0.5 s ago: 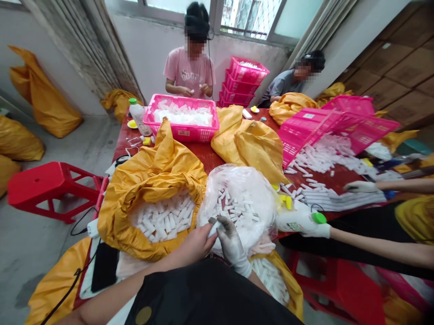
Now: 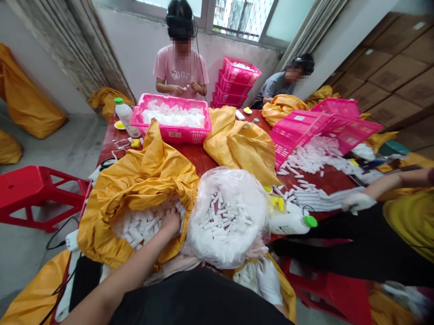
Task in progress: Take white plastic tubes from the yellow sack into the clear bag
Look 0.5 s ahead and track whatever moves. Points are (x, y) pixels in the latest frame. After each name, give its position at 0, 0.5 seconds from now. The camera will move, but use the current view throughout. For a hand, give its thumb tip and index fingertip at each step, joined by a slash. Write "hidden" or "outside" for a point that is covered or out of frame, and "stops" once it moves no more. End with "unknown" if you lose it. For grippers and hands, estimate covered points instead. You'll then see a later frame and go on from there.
left hand: (180, 220)/(180, 217) (166, 234)/(167, 225)

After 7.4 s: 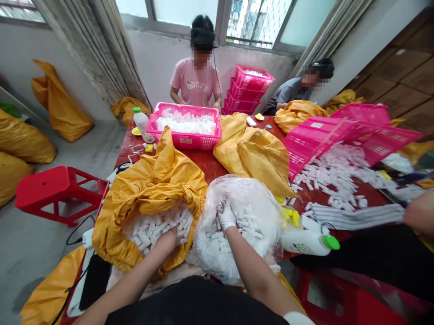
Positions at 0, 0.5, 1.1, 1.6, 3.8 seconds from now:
white plastic tube: hidden (182, 245) (181, 262) (169, 277) hidden
left hand: (176, 239)/(178, 232) (177, 252)/(184, 242) (182, 271)/(185, 272) (165, 274)/(173, 288) (213, 240)/(212, 232)

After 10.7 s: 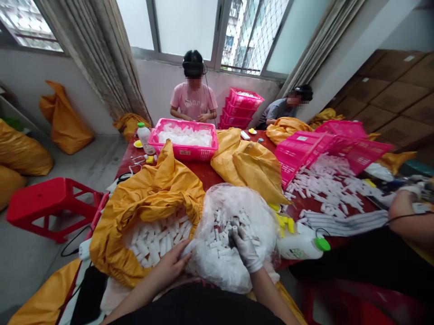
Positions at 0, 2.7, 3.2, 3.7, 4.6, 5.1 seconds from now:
white plastic tube: hidden (188, 273) (178, 303) (205, 287) (222, 278) hidden
left hand: (190, 254)/(193, 241) (192, 278)/(200, 269) (175, 312)/(180, 318) (210, 292)/(207, 294) (216, 268)/(215, 269) (180, 232)/(183, 232)
right hand: (233, 231)/(230, 229) (195, 261)/(193, 252) (187, 285)/(188, 278) (211, 273)/(208, 265) (229, 259)/(233, 253) unknown

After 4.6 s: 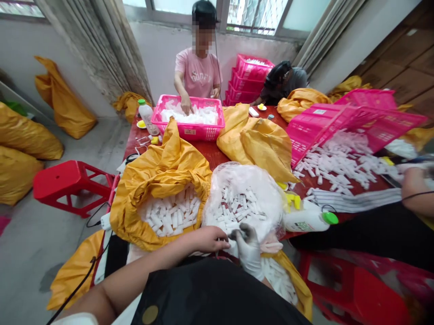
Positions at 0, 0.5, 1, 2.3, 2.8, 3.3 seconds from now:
white plastic tube: hidden hidden (194, 219) (210, 238) hidden hidden
left hand: (225, 238)/(225, 239) (189, 209)/(192, 209) (196, 222)/(198, 214) unknown

